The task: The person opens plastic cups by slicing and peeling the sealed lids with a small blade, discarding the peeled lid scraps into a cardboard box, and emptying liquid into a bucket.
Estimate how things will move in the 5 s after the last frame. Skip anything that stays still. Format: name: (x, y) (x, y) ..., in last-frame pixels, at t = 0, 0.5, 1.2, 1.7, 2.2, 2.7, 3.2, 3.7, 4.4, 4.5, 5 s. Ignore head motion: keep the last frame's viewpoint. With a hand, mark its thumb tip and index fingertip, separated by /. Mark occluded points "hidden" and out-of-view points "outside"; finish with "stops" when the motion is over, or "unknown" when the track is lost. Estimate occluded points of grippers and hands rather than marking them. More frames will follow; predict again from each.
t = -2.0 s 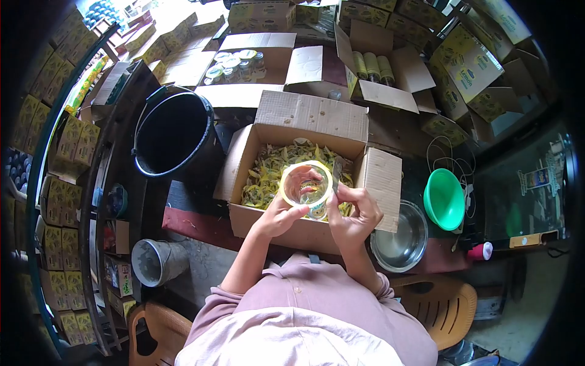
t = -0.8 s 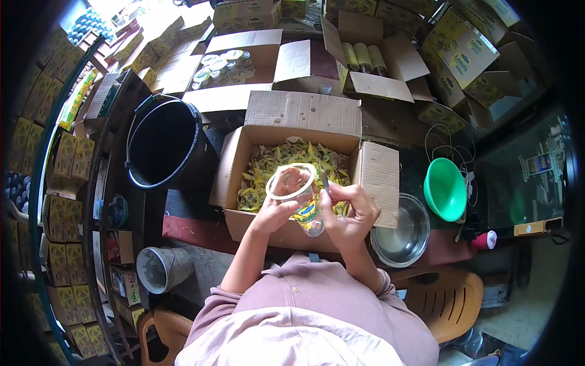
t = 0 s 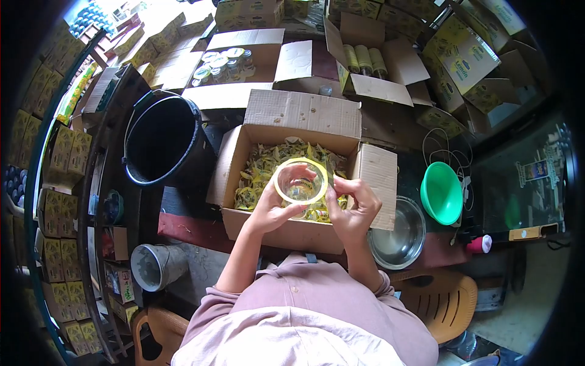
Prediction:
small metal blade: (330, 174) (325, 178) (328, 173) (329, 179) (332, 177) (326, 187) (328, 180) (330, 184) (331, 179) stops
right hand: (331, 188)/(334, 180) (329, 193)/(332, 186) (327, 192)/(332, 185) (328, 193)/(332, 187) (329, 195)/(336, 188) (322, 200)/(329, 198) (325, 194)/(332, 190) (328, 200)/(335, 196) (328, 198)/(334, 194) (328, 197)/(334, 192) (329, 191)/(334, 184)

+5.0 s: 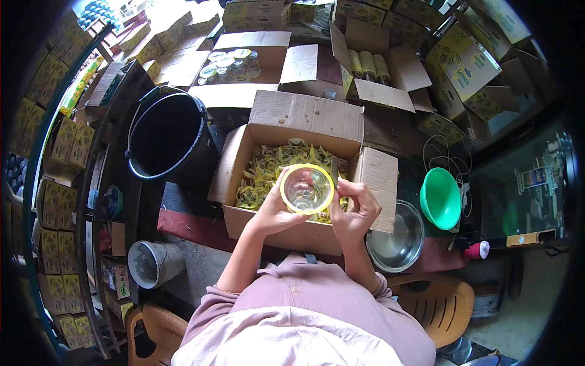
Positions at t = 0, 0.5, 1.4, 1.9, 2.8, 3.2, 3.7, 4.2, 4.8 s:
left hand: (312, 214)/(307, 170) (309, 202)/(298, 159) (312, 201)/(306, 166) (314, 196)/(302, 162) (311, 202)/(301, 167) (308, 202)/(300, 168) (314, 213)/(306, 172) (311, 208)/(303, 168) (313, 207)/(301, 169)
right hand: (333, 190)/(338, 182) (331, 194)/(338, 190) (336, 187)/(342, 181) (329, 190)/(335, 185) (332, 184)/(335, 177) (330, 183)/(332, 173) (327, 184)/(331, 173) (324, 191)/(329, 185) (328, 188)/(333, 181)

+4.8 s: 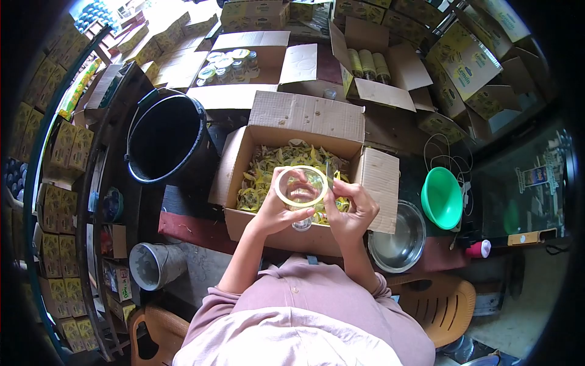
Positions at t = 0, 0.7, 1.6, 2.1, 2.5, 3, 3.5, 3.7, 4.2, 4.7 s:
clear plastic cup with yellow rim: (301, 192) (304, 192) (304, 193) (304, 192) (307, 193) (297, 192) (281, 185) (281, 182) (288, 171) (288, 179)
small metal blade: (329, 176) (331, 179) (333, 186) (332, 182) (337, 172) (327, 182) (313, 172) (312, 170) (312, 167) (315, 160)
left hand: (314, 211)/(302, 173) (317, 210)/(307, 174) (319, 212)/(307, 169) (317, 211)/(307, 173) (321, 216)/(314, 175) (311, 213)/(299, 171) (286, 204)/(279, 159) (285, 200)/(277, 154) (302, 189)/(285, 145) (302, 199)/(291, 156)
right hand: (329, 191)/(334, 184) (329, 190)/(335, 185) (330, 198)/(337, 195) (330, 196)/(337, 192) (334, 191)/(341, 184) (325, 197)/(332, 191) (311, 185)/(317, 177) (310, 184)/(316, 176) (310, 178)/(317, 171) (313, 171)/(318, 165)

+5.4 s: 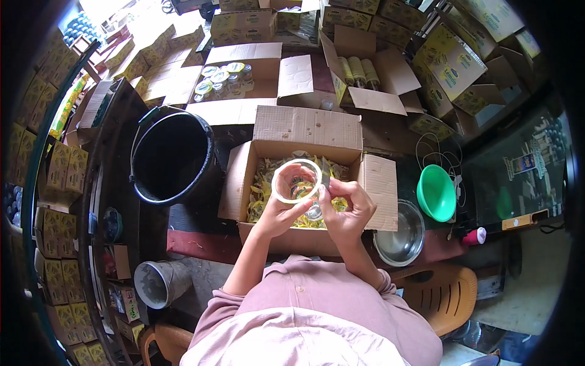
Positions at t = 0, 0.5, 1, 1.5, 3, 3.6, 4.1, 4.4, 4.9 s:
clear plastic cup with yellow rim: (302, 188) (302, 190) (290, 195) (277, 195) (253, 242) (185, 184) (177, 152) (176, 154) (184, 119)
small metal blade: (325, 178) (327, 172) (344, 174) (329, 189) (404, 237) (404, 228) (399, 249) (405, 236) (402, 233)
left hand: (314, 203)/(300, 165) (314, 209)/(302, 170) (283, 207)/(292, 167) (259, 197)/(274, 161) (239, 251)/(245, 217) (157, 183)/(173, 167) (162, 162)/(169, 147) (163, 154)/(173, 142) (191, 120)/(179, 114)
right hand: (324, 190)/(331, 184) (326, 184)/(332, 181) (338, 186)/(346, 180) (338, 199)/(334, 190) (403, 243)/(406, 229) (402, 241)/(412, 227) (399, 243)/(411, 233) (401, 242)/(411, 232) (402, 239)/(413, 228)

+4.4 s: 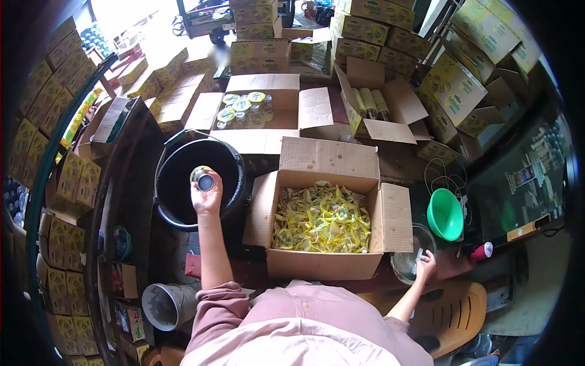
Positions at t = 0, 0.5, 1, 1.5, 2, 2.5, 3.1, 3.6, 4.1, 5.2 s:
clear plastic cup with yellow rim: (204, 179) (214, 146) (348, 125) (349, 142) (339, 138) (339, 138) (339, 138) (339, 138) (339, 138) hidden
small metal blade: (419, 256) (416, 254) (416, 247) (415, 249) (425, 251) hidden hidden (432, 248) (434, 249) (181, 183)
plastic cup with yellow lemon lid: hidden hidden (269, 103) (269, 103) (269, 103) (271, 105) (274, 92) (270, 68) (177, 156) (172, 190)
left hand: (192, 178)/(204, 167) (225, 148)/(211, 141) (348, 124)/(346, 116) (346, 146)/(347, 139) (301, 91)/(300, 80) (271, 103)/(270, 101) (277, 97)/(276, 88) (258, 72)/(263, 78) (179, 163)/(188, 148) (197, 198)/(188, 178)
right hand: (416, 262)/(424, 252) (416, 259)/(426, 249) (415, 254)/(425, 244) (415, 256)/(424, 246) (423, 247)/(432, 248) (422, 258)/(426, 255) (423, 245)/(429, 246) (431, 254)/(440, 244) (434, 244)/(446, 244) (193, 185)/(184, 181)

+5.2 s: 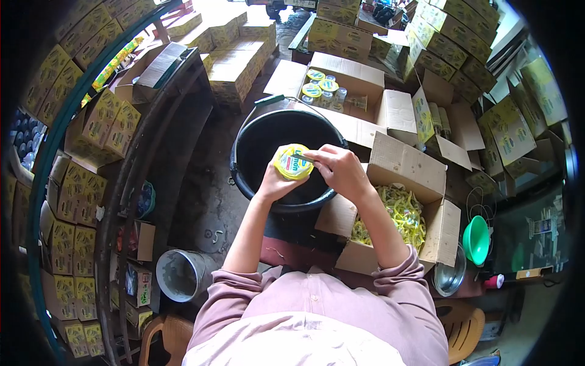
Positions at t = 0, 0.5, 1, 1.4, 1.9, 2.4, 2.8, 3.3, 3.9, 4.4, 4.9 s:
small metal blade: (301, 156) (289, 157) (292, 159) (302, 161) (321, 158) (299, 150) (294, 151) (298, 156) (306, 165) (341, 183) (349, 189)
plastic cup with yellow lemon lid: (292, 163) (290, 160) (295, 163) (294, 163) (294, 161) (292, 158) (292, 159) (293, 158) (294, 160) (278, 167) (275, 160)
left hand: (310, 177)/(301, 151) (310, 177)/(300, 150) (311, 181)/(304, 154) (312, 179)/(303, 153) (308, 177)/(300, 150) (307, 169)/(285, 145) (307, 170)/(284, 146) (307, 170)/(285, 145) (305, 171)/(286, 147) (287, 173)/(294, 147) (281, 159)/(291, 144)
right hand: (318, 163)/(307, 155) (313, 164)/(297, 159) (311, 166)/(298, 161) (323, 166)/(309, 164) (345, 160)/(328, 157) (311, 159)/(304, 149) (309, 162)/(300, 153) (315, 166)/(304, 160) (323, 172)/(313, 166) (349, 195)/(345, 182) (355, 200)/(353, 189)

